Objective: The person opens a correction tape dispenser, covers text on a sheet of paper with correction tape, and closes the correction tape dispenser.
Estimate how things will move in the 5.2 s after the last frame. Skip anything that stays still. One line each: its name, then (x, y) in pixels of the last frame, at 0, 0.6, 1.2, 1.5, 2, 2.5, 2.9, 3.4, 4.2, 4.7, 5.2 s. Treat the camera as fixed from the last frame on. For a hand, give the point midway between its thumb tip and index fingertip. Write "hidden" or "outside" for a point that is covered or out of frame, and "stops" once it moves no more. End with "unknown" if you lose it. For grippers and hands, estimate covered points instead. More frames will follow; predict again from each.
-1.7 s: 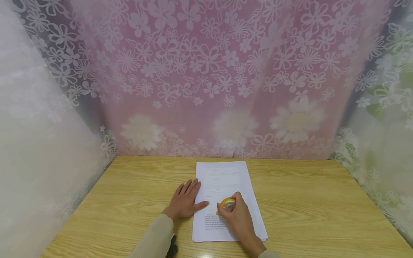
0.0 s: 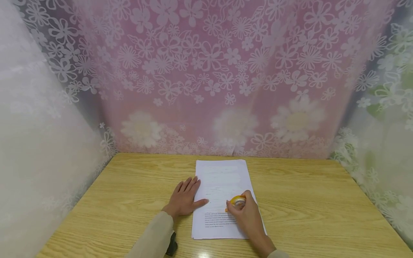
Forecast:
yellow correction tape dispenser: (237, 201) (240, 202) (242, 201) (244, 201) (245, 201) (248, 201) stops
right hand: (236, 201) (239, 201) (241, 201) (243, 200) (244, 201) (246, 201) stops

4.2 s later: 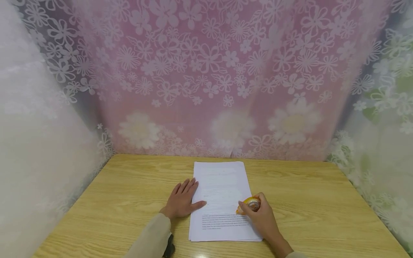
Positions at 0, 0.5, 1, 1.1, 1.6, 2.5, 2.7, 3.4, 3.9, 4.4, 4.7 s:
yellow correction tape dispenser: (250, 204) (250, 204) (248, 203) (249, 203) (250, 203) (254, 203) (254, 203) (257, 203) (259, 202) (267, 201) (263, 202)
right hand: (248, 202) (247, 202) (247, 202) (247, 202) (248, 202) (252, 201) (253, 201) (256, 201) (257, 201) (265, 197) (263, 198)

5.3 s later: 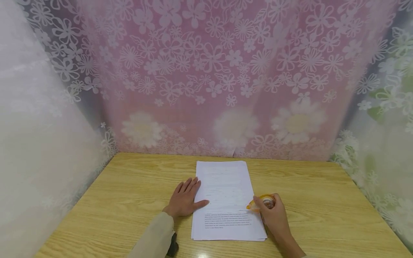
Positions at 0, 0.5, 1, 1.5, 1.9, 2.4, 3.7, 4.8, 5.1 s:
yellow correction tape dispenser: (264, 201) (223, 202) (217, 204) (216, 204) (216, 205) (216, 205) (217, 205) (223, 204) (224, 204)
right hand: (260, 197) (223, 199) (216, 200) (215, 203) (215, 203) (216, 203) (218, 204) (223, 204) (225, 203)

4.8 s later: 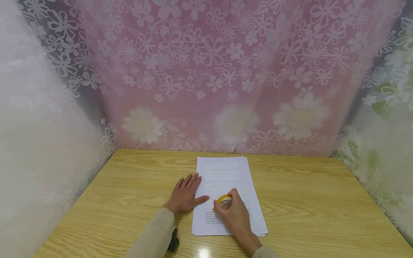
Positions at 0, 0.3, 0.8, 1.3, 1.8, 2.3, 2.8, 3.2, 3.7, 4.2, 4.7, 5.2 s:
yellow correction tape dispenser: (224, 201) (225, 201) (229, 201) (227, 202) (225, 202) (227, 202) (230, 201) (233, 202) (236, 201) (238, 201) stops
right hand: (224, 200) (226, 199) (228, 198) (225, 200) (226, 201) (228, 201) (230, 201) (233, 201) (235, 201) (238, 201) stops

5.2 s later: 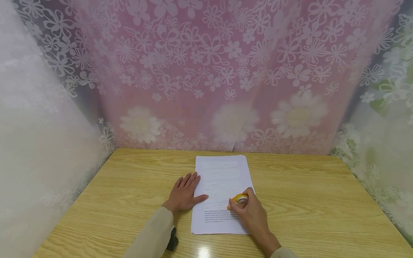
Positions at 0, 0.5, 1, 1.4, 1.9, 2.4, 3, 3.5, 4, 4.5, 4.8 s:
yellow correction tape dispenser: (239, 199) (241, 199) (243, 200) (245, 200) (247, 200) (248, 200) (250, 199) (251, 200) (252, 200) stops
right hand: (239, 199) (241, 199) (243, 199) (244, 199) (246, 199) (247, 199) (249, 198) (250, 198) stops

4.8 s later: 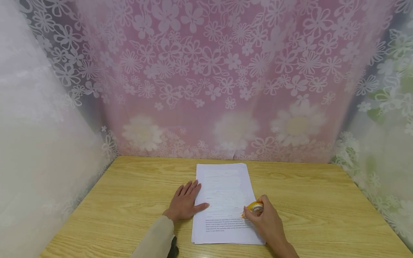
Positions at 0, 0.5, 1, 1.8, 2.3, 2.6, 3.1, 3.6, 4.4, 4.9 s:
yellow correction tape dispenser: (255, 208) (257, 208) (260, 207) (264, 207) (269, 206) (266, 208) (265, 208) (263, 208) (270, 207) (250, 204)
right hand: (253, 206) (255, 206) (259, 206) (263, 206) (267, 203) (262, 205) (262, 205) (261, 207) (269, 201) (246, 201)

